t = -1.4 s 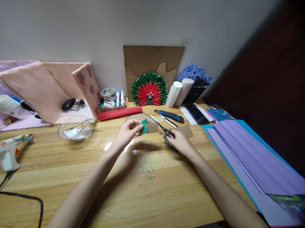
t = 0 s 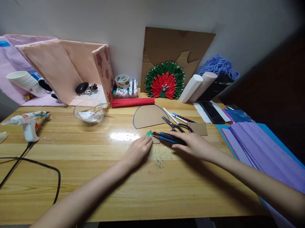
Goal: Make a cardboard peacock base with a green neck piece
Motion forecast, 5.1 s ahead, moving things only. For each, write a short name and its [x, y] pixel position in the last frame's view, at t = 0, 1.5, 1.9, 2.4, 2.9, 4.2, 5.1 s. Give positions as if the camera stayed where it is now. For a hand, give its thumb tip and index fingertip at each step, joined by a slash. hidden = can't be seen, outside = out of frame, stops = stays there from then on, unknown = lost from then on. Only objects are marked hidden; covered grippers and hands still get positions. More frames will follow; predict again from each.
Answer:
blue and black utility knife: [170, 139] [166, 136] [164, 135] [163, 136] [165, 138] [165, 138] [196, 126]
left hand: [150, 145]/[153, 141] [151, 144]/[154, 141] [151, 144]/[155, 141] [150, 144]/[154, 141] [150, 144]/[154, 140] [150, 144]/[154, 140] [152, 143]/[148, 135]
right hand: [175, 145]/[166, 132] [171, 140]/[163, 131] [172, 137]/[160, 132] [174, 138]/[162, 132] [178, 140]/[165, 135] [176, 140]/[164, 134] [165, 132]/[165, 127]

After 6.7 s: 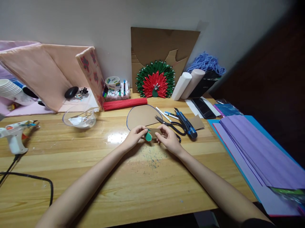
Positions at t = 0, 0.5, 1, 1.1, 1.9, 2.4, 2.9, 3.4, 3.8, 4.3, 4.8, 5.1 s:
green cardboard neck piece: [148, 136] [147, 137] [148, 140] [148, 141] [147, 142] [152, 137] [153, 139] [153, 141] [153, 138] [153, 139] [153, 137] [147, 134]
blue and black utility knife: [186, 125] [186, 125] [186, 125] [186, 125] [186, 125] [186, 125] [186, 125] [186, 125] [185, 123] [183, 119] stops
left hand: [149, 130]/[149, 132] [149, 131]/[147, 134] [150, 134]/[150, 136] [151, 134]/[150, 137] [151, 135]/[150, 137] [151, 134]/[151, 135] [152, 136]/[151, 137] [152, 137]/[151, 139] [152, 143]/[154, 143] [152, 148]/[153, 144] [153, 142]/[154, 141] [146, 129]/[147, 131]
right hand: [155, 133]/[157, 133] [158, 134]/[155, 134] [160, 135]/[154, 135] [159, 136]/[153, 135] [159, 137]/[154, 138] [155, 135]/[154, 132] [152, 137]/[154, 134] [153, 139]/[153, 136] [182, 121]/[180, 117] [184, 124]/[187, 121] [180, 127]/[186, 120] [180, 127]/[183, 120]

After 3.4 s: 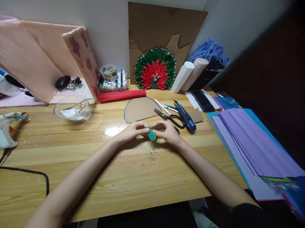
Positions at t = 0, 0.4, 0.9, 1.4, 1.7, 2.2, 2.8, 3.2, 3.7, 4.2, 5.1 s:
green cardboard neck piece: [152, 134] [151, 131] [151, 132] [152, 129] [145, 127] [143, 133] stops
blue and black utility knife: [185, 117] [184, 116] [182, 112] [183, 112] [182, 112] [164, 127] [160, 129] [160, 128] [156, 129] stops
small brown cardboard scrap: [158, 127] [157, 127] [156, 128] [156, 128] [152, 124] [149, 132] [148, 136] stops
left hand: [151, 130]/[150, 132] [150, 136]/[153, 136] [150, 141]/[151, 137] [152, 135]/[153, 134] [144, 122]/[145, 124] [143, 131]/[142, 126] [145, 137]/[139, 132] [146, 139]/[140, 133] [147, 139]/[139, 135] [147, 139]/[139, 138] [147, 139]/[140, 139]
right hand: [151, 132]/[152, 129] [181, 113]/[180, 109] [183, 117]/[186, 114] [180, 120]/[185, 112] [180, 120]/[183, 112] [168, 133]/[166, 126] [168, 130]/[165, 129] [167, 130]/[165, 128] [166, 127]/[161, 130] [168, 126]/[159, 133] [168, 127]/[161, 130]

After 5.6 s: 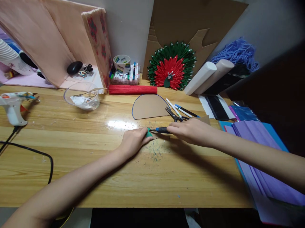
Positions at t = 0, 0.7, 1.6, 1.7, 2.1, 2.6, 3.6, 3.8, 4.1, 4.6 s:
green cardboard neck piece: [149, 133] [150, 133] [149, 133] [149, 133] [149, 132] [154, 130] [153, 136] [153, 138] [154, 139] [154, 144]
blue and black utility knife: [164, 130] [167, 132] [178, 126] [188, 116] [197, 116] [197, 118] stops
small brown cardboard scrap: [155, 136] [156, 136] [158, 134] [159, 134] [159, 137] [165, 128] [163, 134] [162, 134] [162, 135] hidden
left hand: [154, 138]/[146, 136] [153, 138]/[146, 136] [153, 138]/[146, 135] [153, 139]/[147, 131] [155, 138]/[148, 130] [156, 124]/[152, 127] [157, 129]/[155, 133] [158, 130]/[155, 133] [159, 132]/[155, 135] [157, 137]/[155, 139]
right hand: [178, 130]/[169, 132] [178, 133]/[172, 134] [183, 131]/[181, 127] [188, 123]/[191, 118] [185, 114]/[187, 112] [161, 129]/[164, 132] [163, 134]/[159, 133] [163, 135]/[157, 134] [164, 136]/[156, 135] [162, 138]/[154, 139]

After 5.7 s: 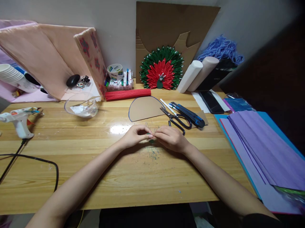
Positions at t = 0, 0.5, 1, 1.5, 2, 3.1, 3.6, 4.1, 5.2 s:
green cardboard neck piece: [152, 141] [151, 140] [149, 135] [148, 133] [151, 136] [153, 138] [149, 130] [152, 137] [152, 136]
left hand: [153, 137]/[153, 136] [154, 135]/[154, 138] [151, 128]/[150, 129] [149, 125]/[150, 128] [152, 128]/[154, 130] [155, 133]/[156, 137] [148, 124]/[149, 129] [154, 130]/[152, 134] [154, 130]/[151, 135]
right hand: [157, 137]/[153, 137] [155, 138]/[153, 138] [160, 132]/[159, 133] [161, 126]/[159, 121] [152, 135]/[152, 134] [154, 136]/[155, 135] [162, 123]/[162, 126] [155, 131]/[155, 132] [156, 135]/[151, 129]

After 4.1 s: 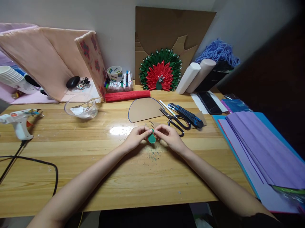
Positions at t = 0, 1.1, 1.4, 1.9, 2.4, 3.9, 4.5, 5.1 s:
green cardboard neck piece: [152, 137] [152, 137] [152, 137] [151, 136] [153, 136] [150, 132] [151, 131] [150, 128]
right hand: [154, 132]/[154, 133] [156, 136]/[151, 130] [156, 135]/[151, 131] [156, 134]/[152, 128] [153, 133]/[154, 132] [160, 124]/[159, 128] [153, 133]/[155, 134] [153, 130]/[155, 135]

